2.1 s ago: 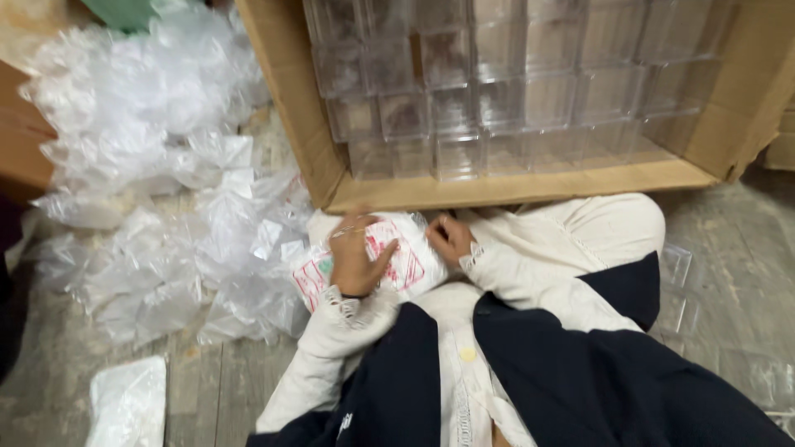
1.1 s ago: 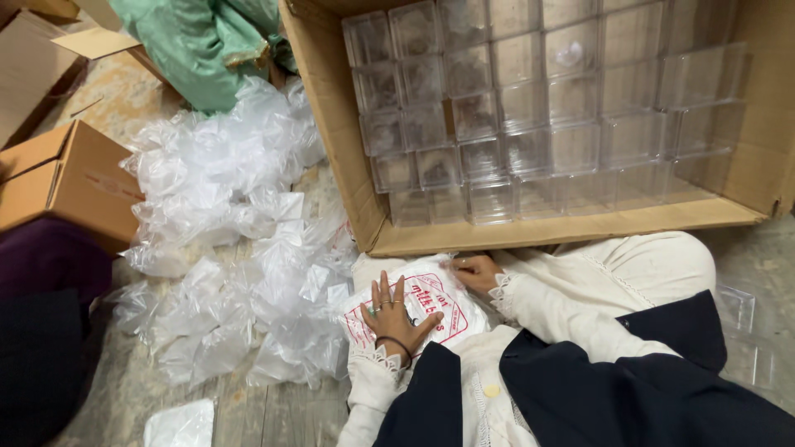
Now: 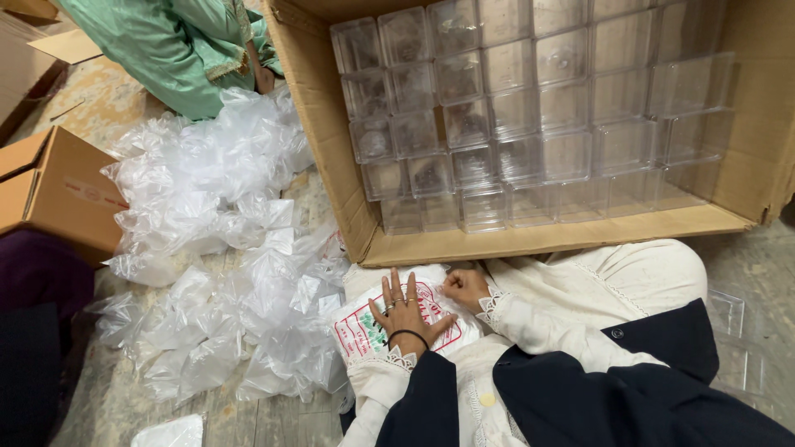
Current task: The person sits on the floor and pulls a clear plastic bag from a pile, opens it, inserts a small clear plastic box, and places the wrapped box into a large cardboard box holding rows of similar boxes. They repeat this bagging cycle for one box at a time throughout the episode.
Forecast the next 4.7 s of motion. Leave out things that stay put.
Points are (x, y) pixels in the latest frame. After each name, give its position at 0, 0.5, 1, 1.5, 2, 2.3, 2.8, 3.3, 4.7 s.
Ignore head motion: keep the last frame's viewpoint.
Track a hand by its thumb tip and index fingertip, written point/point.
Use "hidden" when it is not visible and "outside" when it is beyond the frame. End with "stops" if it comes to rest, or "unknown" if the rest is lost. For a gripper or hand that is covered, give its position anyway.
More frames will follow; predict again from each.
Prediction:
bunch of clear plastic bags: hidden hidden (466, 277) (509, 238) (439, 262) (401, 253) (429, 220) (416, 236) (436, 251)
left hand: (456, 321)/(411, 272) (472, 324)/(427, 266) (472, 304)/(450, 260) (469, 269)/(444, 228) (445, 246)/(458, 243) (384, 225)/(402, 240) (338, 236)/(364, 241) (309, 218)/(323, 217) (417, 229)/(435, 241)
right hand: (436, 286)/(441, 284) (467, 271)/(471, 274) (465, 263)/(466, 260) (536, 189)/(535, 184) (455, 247)/(452, 213) (432, 273)/(425, 271) (459, 253)/(455, 273) (467, 263)/(468, 285) (436, 251)/(442, 250)

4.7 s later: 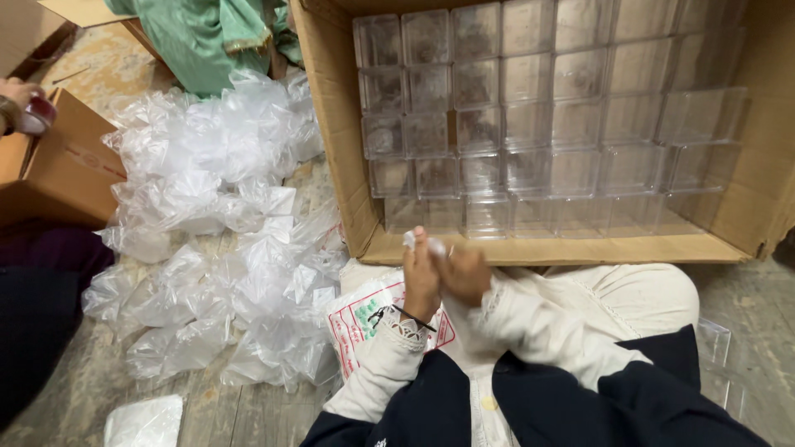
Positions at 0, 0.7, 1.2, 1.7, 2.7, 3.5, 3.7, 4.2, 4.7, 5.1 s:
bunch of clear plastic bags: (435, 255) (450, 267) (449, 271) (479, 289) (511, 241) (214, 267) (237, 251) (441, 252) (462, 273) (459, 285)
clear plastic bag: hidden hidden hidden (486, 297) (529, 254) hidden hidden hidden hidden hidden
small clear plastic box: (703, 115) (703, 115) (703, 115) (703, 115) (703, 115) (654, 127) (541, 211) (490, 222) stops
left hand: (419, 231)/(435, 244) (449, 246)/(448, 248) (455, 251)/(448, 244) (464, 255)/(471, 260) (520, 201)/(516, 211) (233, 240)/(215, 242) (259, 226)/(244, 227) (439, 226)/(438, 207) (465, 244)/(468, 250) (475, 252)/(478, 264)
right hand: (436, 254)/(441, 254) (463, 242)/(465, 252) (467, 251)/(465, 252) (510, 249)/(511, 256) (578, 200)/(581, 201) (612, 146)/(671, 101) (518, 225)/(555, 186) (462, 236)/(456, 227) (493, 242)/(488, 252) (547, 252)/(543, 249)

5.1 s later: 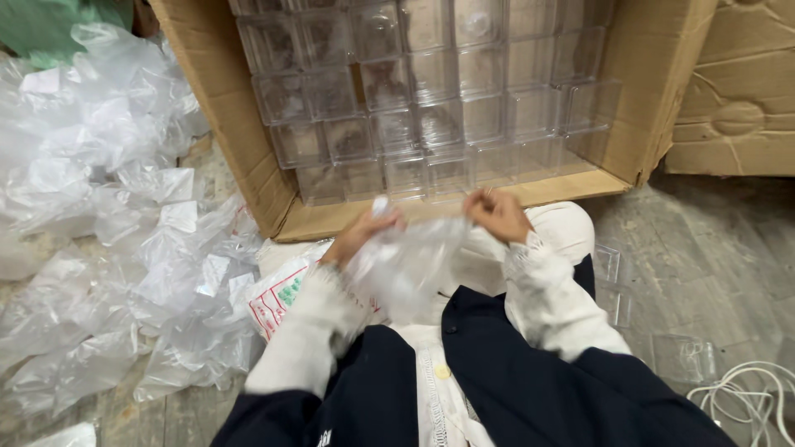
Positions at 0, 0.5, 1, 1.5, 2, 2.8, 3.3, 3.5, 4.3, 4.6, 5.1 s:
bunch of clear plastic bags: (385, 248) (424, 256) (337, 307) (154, 317) (318, 218) (369, 233) (389, 228) (410, 219) (263, 300) (233, 291) (169, 272)
clear plastic bag: (416, 261) (425, 187) (387, 276) (163, 263) hidden hidden hidden hidden hidden hidden hidden
clear plastic bag: hidden hidden hidden hidden hidden hidden (415, 237) (430, 201) (263, 235) (151, 273) hidden
small clear plastic box: (447, 180) (429, 187) (391, 267) (163, 263) hidden hidden hidden hidden hidden hidden hidden
small clear plastic box: (534, 114) (534, 114) (534, 114) (534, 111) (415, 179) (414, 177) (414, 177) (427, 179) (265, 228) (152, 272) hidden
small clear plastic box: (590, 107) (590, 107) (590, 107) (590, 107) (590, 107) (590, 107) (590, 107) (590, 107) (590, 107) (580, 107) (456, 172)
left hand: (397, 213)/(401, 225) (416, 174)/(424, 176) (353, 285)/(360, 289) (136, 279)/(135, 284) (307, 186)/(315, 178) (367, 203)/(374, 211) (389, 183)/(396, 181) (407, 145)/(399, 152) (269, 269)/(271, 262) (148, 249)/(128, 264) (166, 233)/(187, 228)
right hand: (465, 205)/(461, 201) (471, 160)/(471, 170) (379, 233)/(382, 219) (509, 124)/(533, 89) (398, 183)/(419, 149) (386, 200)/(387, 209) (455, 175)/(456, 174) (447, 148)/(453, 160) (447, 157)/(461, 144) (553, 116)/(602, 80) (437, 194)/(471, 143)

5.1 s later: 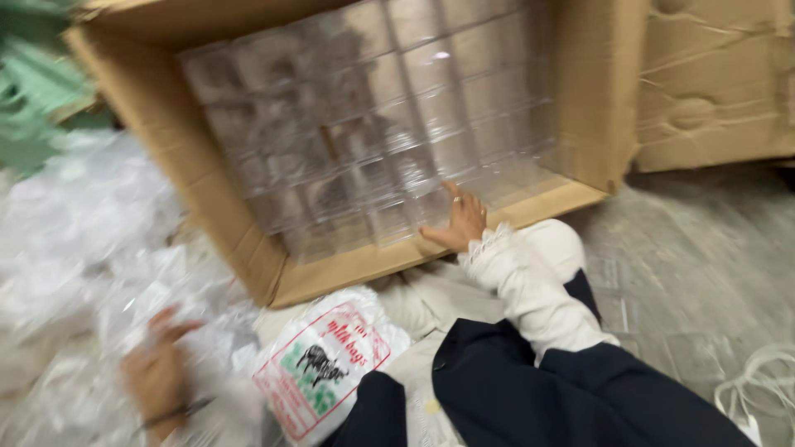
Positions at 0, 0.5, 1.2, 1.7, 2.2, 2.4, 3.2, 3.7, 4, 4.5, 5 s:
bunch of clear plastic bags: (168, 360) (369, 267) (389, 298) (415, 276) (413, 299) (399, 313) (129, 377) (320, 293) (369, 254) (377, 267) (388, 299)
clear plastic bag: hidden hidden (397, 305) (422, 235) (403, 257) (413, 283) (129, 345) hidden hidden hidden hidden
small clear plastic box: (437, 209) (428, 216) (428, 216) (425, 215) (407, 237) (413, 271) (124, 348) hidden hidden hidden hidden
small clear plastic box: hidden hidden hidden hidden hidden hidden (393, 215) (435, 211) stops
left hand: (161, 321)/(182, 311) (369, 246)/(365, 235) (364, 260)/(385, 268) (396, 202)/(397, 205) (384, 225)/(392, 227) (389, 255)/(405, 261) (133, 325)/(104, 350) (279, 250)/(306, 249) (354, 227)/(363, 225) (370, 248)/(369, 246) (373, 263)/(389, 258)
right hand: (424, 230)/(448, 177) (387, 265)/(382, 250) (402, 243)/(401, 248) (439, 186)/(444, 185) (430, 209)/(430, 211) (404, 213)/(404, 219) (393, 237)/(388, 195) (435, 208)/(440, 179) (374, 258)/(372, 243) (386, 246)/(384, 251) (422, 248)/(424, 253)

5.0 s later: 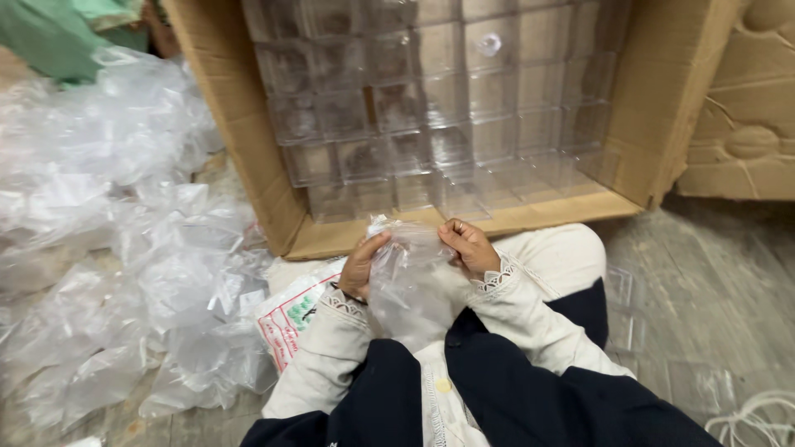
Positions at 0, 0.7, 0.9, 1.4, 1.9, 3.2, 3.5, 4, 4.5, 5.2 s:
bunch of clear plastic bags: (400, 273) (430, 266) (406, 271) (443, 231) (381, 299) (341, 250) (371, 222) (380, 246) (360, 280) (399, 243)
clear plastic bag: (412, 276) (439, 267) (434, 270) (465, 213) (411, 274) hidden hidden hidden hidden hidden
clear plastic bag: hidden hidden hidden hidden hidden hidden hidden hidden (389, 282) (418, 224)
small clear plastic box: (462, 196) (462, 196) (462, 196) (467, 200) (414, 262) hidden hidden hidden hidden hidden
small clear plastic box: hidden hidden hidden hidden hidden (399, 195) (411, 198) (411, 198) (411, 198) (414, 209)
left hand: (392, 235)/(409, 233) (426, 226)/(436, 226) (399, 234)/(415, 235) (447, 171)/(445, 194) (391, 243)/(411, 253) (301, 205)/(321, 199) (341, 195)/(363, 195) (369, 214)/(376, 227) (346, 239)/(361, 235) (379, 193)/(391, 193)
right hand: (442, 230)/(443, 235) (472, 208)/(466, 218) (477, 231)/(472, 235) (485, 178)/(488, 173) (418, 209)/(409, 210) (388, 188)/(397, 167) (394, 213)/(392, 216) (399, 212)/(400, 218) (423, 243)/(420, 237) (435, 185)/(430, 190)

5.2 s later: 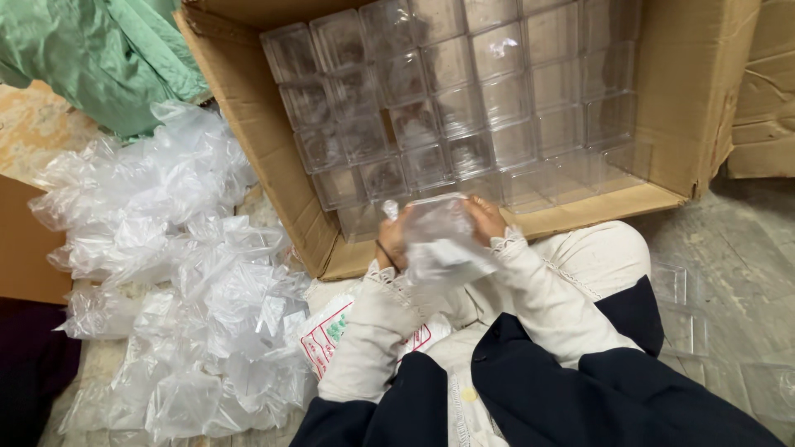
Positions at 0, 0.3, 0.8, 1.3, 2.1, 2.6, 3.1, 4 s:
bunch of clear plastic bags: (429, 255) (414, 328) (224, 348) (334, 290) (387, 252) (394, 256) (404, 270) (436, 249)
clear plastic bag: (441, 236) (450, 293) (230, 300) (227, 312) (227, 312) (227, 312) (227, 312) hidden
clear plastic bag: hidden hidden hidden hidden hidden hidden (417, 286) (439, 214)
small clear plastic box: (439, 221) (450, 286) (230, 300) (227, 312) (227, 312) (227, 312) (227, 312) hidden
small clear plastic box: (528, 189) (528, 189) (527, 188) (439, 208) stops
left hand: (405, 208)/(417, 207) (421, 289)/(433, 278) (216, 298)/(219, 331) (277, 239)/(312, 223) (389, 232)/(390, 236) (394, 235)/(389, 237) (389, 235)/(393, 244) (424, 186)/(426, 189)
right hand: (460, 194)/(455, 200) (411, 252)/(408, 244) (509, 196)/(533, 165) (425, 220)/(438, 181) (407, 228)/(402, 223) (413, 227)/(407, 233) (415, 227)/(412, 228) (453, 170)/(464, 187)

